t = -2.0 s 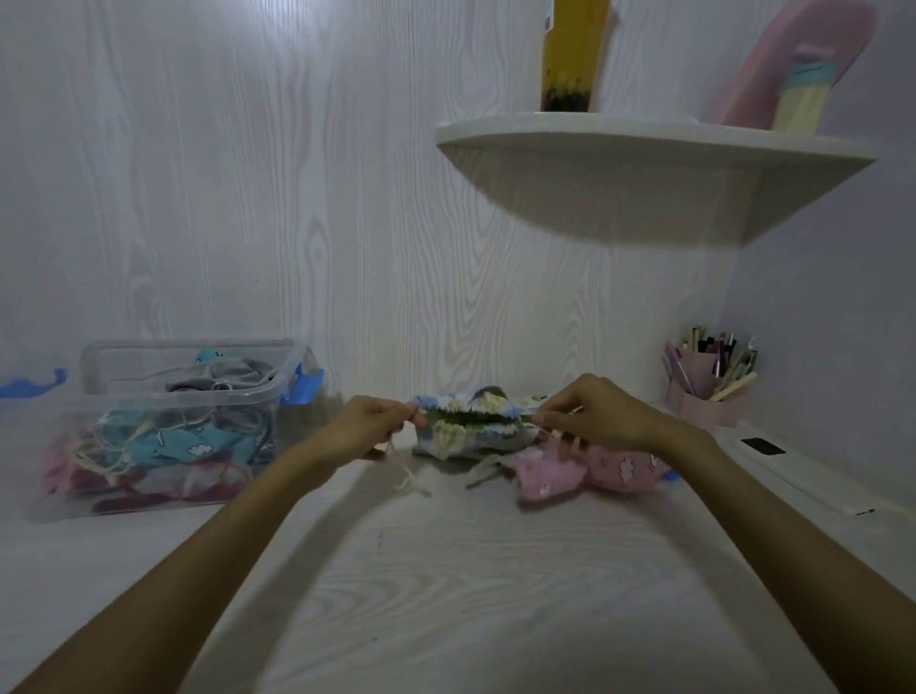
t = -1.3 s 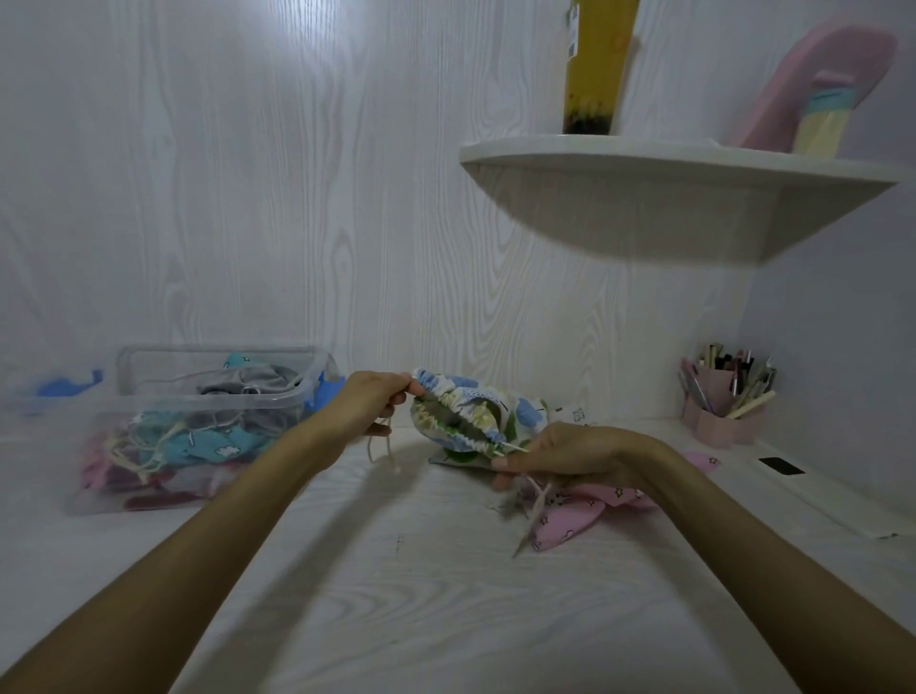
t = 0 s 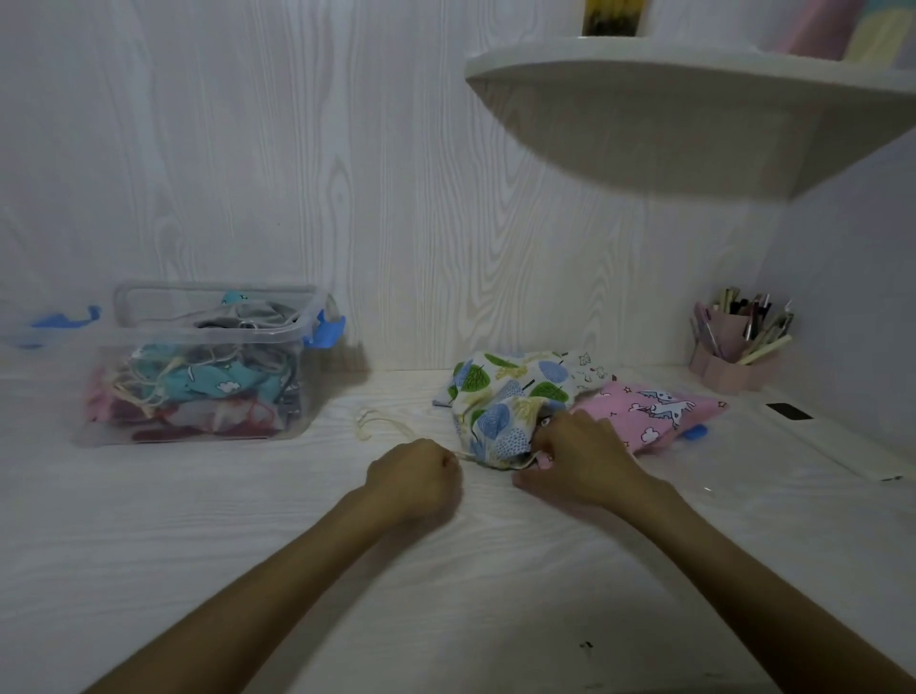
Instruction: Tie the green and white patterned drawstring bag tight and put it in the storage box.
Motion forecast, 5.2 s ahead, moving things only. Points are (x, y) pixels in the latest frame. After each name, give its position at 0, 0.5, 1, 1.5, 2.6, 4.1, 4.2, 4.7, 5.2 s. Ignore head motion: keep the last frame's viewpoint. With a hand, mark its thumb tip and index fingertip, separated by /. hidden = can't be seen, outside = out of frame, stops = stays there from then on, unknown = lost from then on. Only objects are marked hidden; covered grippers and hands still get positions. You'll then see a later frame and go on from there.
green and white leaf-patterned drawstring bag: (507, 405) (501, 379) (462, 350) (437, 359) (496, 386) (475, 380) (477, 377) (469, 377) (465, 381)
left hand: (452, 455)/(444, 489) (448, 375)/(455, 381) (361, 269)/(378, 267) (380, 248)/(396, 260) (503, 393)/(506, 427) (433, 322)/(447, 346) (432, 323)/(448, 339) (431, 337)/(436, 329) (424, 334)/(420, 323)
right hand: (508, 469)/(531, 471) (525, 386)/(530, 415) (432, 274)/(433, 291) (414, 313)/(418, 330) (474, 278)/(479, 305) (450, 350)/(441, 344) (455, 339)/(451, 341) (432, 339)/(426, 334) (426, 339)/(420, 357)

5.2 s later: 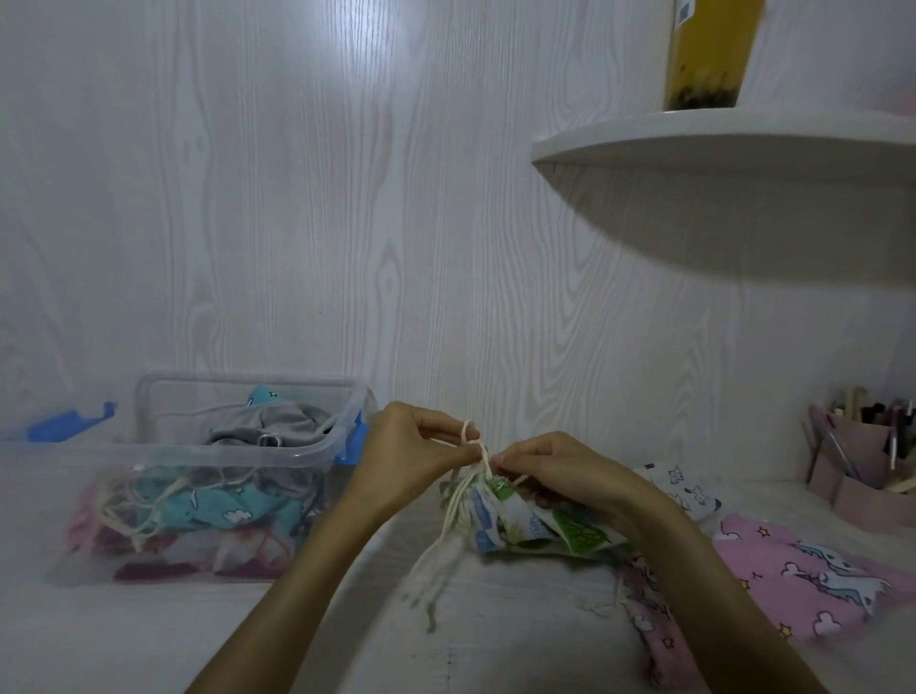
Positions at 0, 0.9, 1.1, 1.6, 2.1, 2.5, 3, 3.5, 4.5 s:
green and white leaf-patterned drawstring bag: (538, 521) (544, 507) (546, 507) (539, 507) (547, 485) (530, 505) (528, 497) (531, 490) (577, 538)
left hand: (484, 452)/(479, 437) (473, 424)/(479, 415) (478, 433)/(483, 428) (473, 410)/(480, 419) (449, 381)/(473, 388) (442, 380)/(476, 395) (440, 389)/(461, 405) (436, 369)/(459, 384) (535, 475)/(563, 518)
right hand: (486, 459)/(478, 481) (549, 412)/(551, 431) (608, 437)/(620, 441) (498, 438)/(493, 454) (570, 376)/(577, 411) (508, 478)/(531, 503) (524, 462)/(546, 488) (531, 438)/(561, 467) (533, 426)/(512, 427)

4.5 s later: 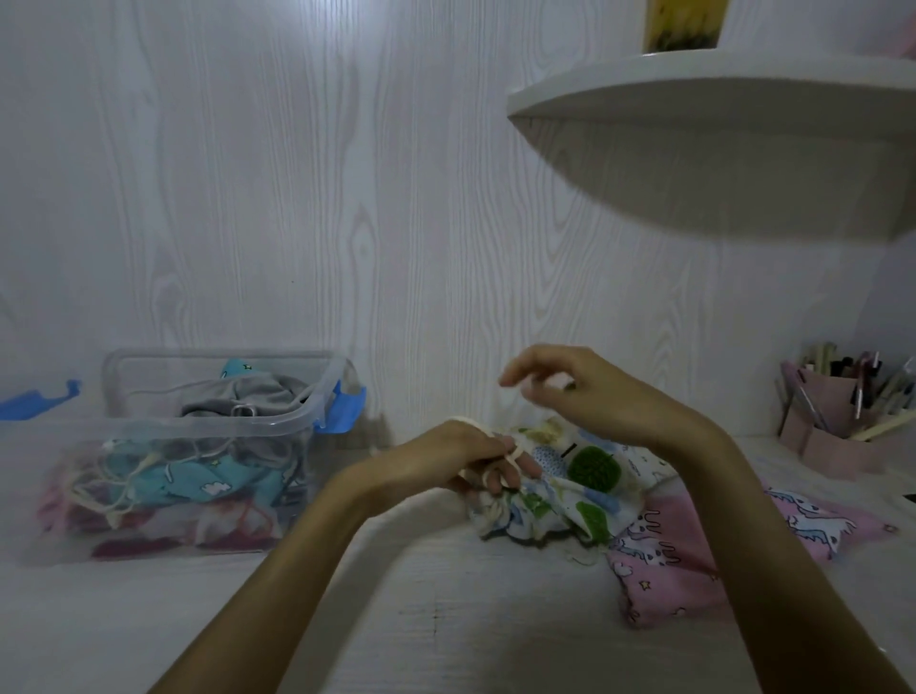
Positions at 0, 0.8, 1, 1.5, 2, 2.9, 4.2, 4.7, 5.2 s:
green and white leaf-patterned drawstring bag: (558, 492) (538, 467) (539, 466) (531, 475) (526, 476) (534, 442) (539, 497) (483, 499) (478, 509)
left hand: (516, 434)/(544, 475) (468, 397)/(486, 405) (466, 406)/(476, 397) (461, 419)/(468, 417) (460, 399)/(457, 378) (468, 358)/(462, 372) (499, 530)/(495, 511) (479, 513)/(458, 446) (460, 517)/(448, 472)
right hand: (513, 385)/(492, 388) (512, 379)/(509, 393) (532, 413)/(518, 418) (467, 411)/(451, 405) (462, 412)/(459, 412) (530, 343)/(529, 345) (557, 490)/(576, 466) (494, 507)/(469, 488) (452, 513)/(465, 473)

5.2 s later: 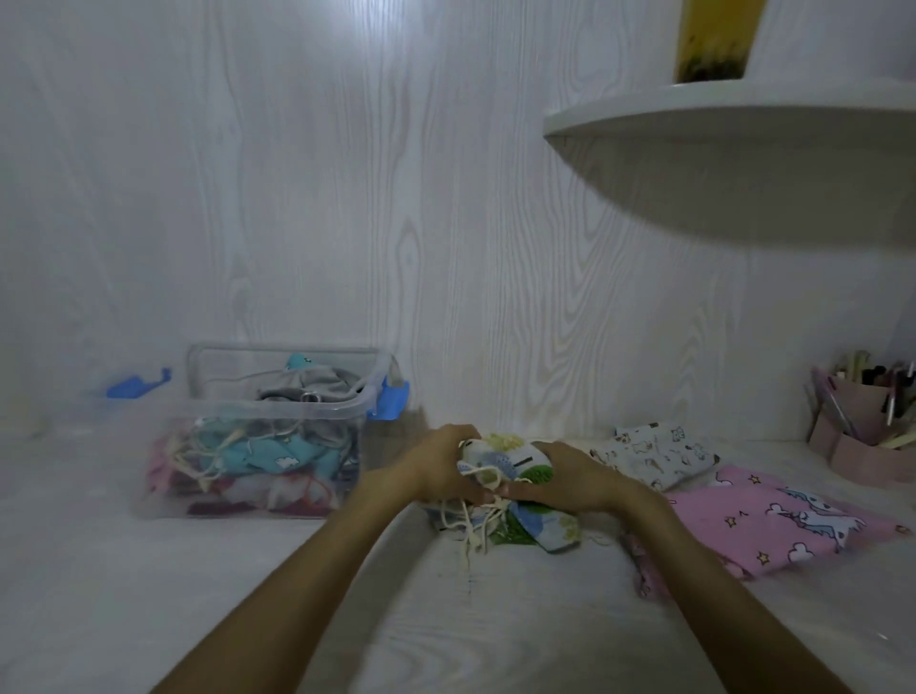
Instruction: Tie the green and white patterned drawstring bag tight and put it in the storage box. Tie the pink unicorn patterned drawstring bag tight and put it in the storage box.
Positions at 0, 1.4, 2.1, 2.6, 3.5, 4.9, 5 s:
green and white leaf-patterned drawstring bag: (507, 494) (264, 378) (240, 369) stops
pink unicorn drawstring bag: (751, 525) (751, 525) (751, 525) (732, 536) (493, 381) (517, 442) (518, 440)
left hand: (491, 499)/(481, 460) (222, 399)/(217, 419) (473, 416)/(488, 410) (686, 556)/(654, 502) (477, 343)/(477, 339) (455, 323)/(465, 366) (472, 346)/(475, 406)
right hand: (485, 494)/(496, 461) (295, 385)/(274, 371) (559, 449)/(534, 455) (781, 553)/(791, 470) (527, 386)/(514, 378) (516, 375)/(510, 381) (517, 370)/(510, 372)

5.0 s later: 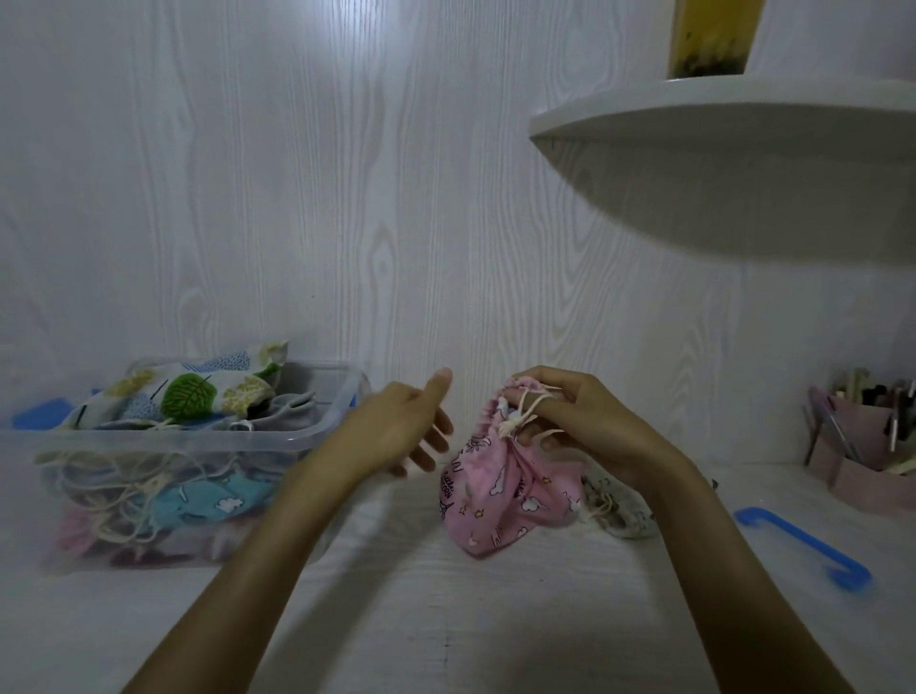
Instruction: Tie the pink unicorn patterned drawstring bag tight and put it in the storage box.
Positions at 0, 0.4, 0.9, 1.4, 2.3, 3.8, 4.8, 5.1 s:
pink unicorn drawstring bag: (504, 481) (506, 462) (517, 473) (530, 547) (492, 536) (491, 553) (501, 568) (507, 570)
left hand: (452, 367)/(456, 436) (458, 386)/(449, 445) (388, 330)/(378, 361) (553, 536)/(530, 506) (447, 549)/(416, 568) (485, 599)/(504, 627) (500, 582)/(512, 669) (492, 581)/(491, 647)
right hand: (503, 394)/(495, 396) (537, 368)/(516, 401) (670, 386)/(649, 412) (597, 376)/(587, 402) (537, 551)/(535, 571) (518, 563)/(553, 630) (512, 591)/(503, 580) (513, 564)/(538, 597)

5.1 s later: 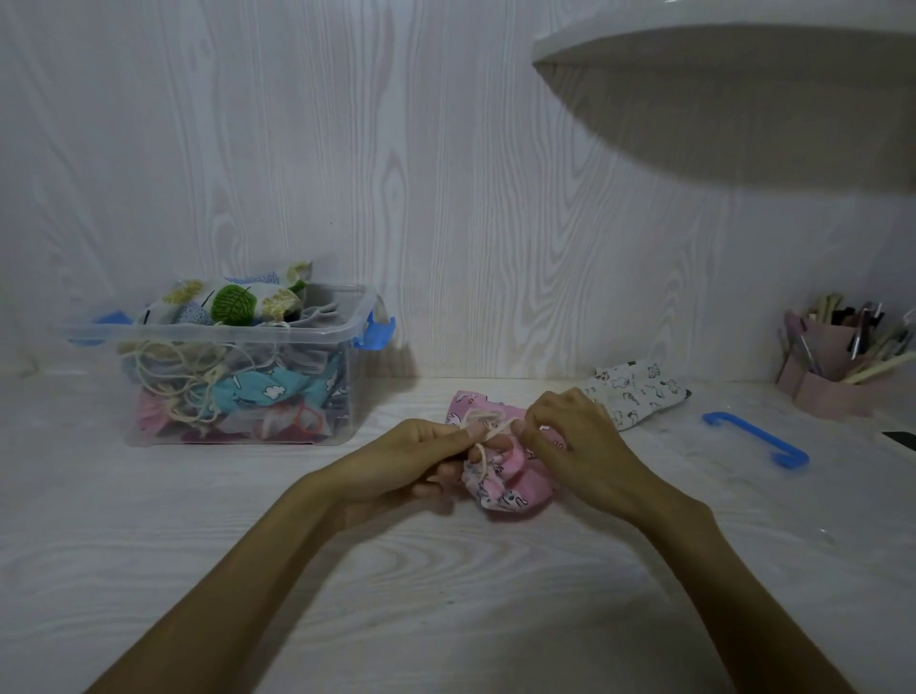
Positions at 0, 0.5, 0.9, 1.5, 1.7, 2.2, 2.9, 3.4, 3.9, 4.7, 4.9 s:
left hand: (488, 428)/(487, 470) (476, 410)/(491, 433) (486, 424)/(493, 408) (474, 454)/(477, 438) (483, 447)/(480, 442) (480, 427)/(468, 426) (473, 425)/(479, 421) (465, 409)/(467, 423) (467, 408)/(466, 422) (486, 440)/(487, 429) (486, 445)/(498, 427)
right hand: (505, 426)/(525, 453) (536, 380)/(535, 418) (504, 414)/(492, 416) (483, 456)/(485, 453) (481, 451)/(483, 452) (474, 446)/(458, 447) (513, 426)/(523, 424) (529, 388)/(538, 391) (503, 431)/(498, 453) (504, 390)/(511, 415) (509, 385)/(518, 409)

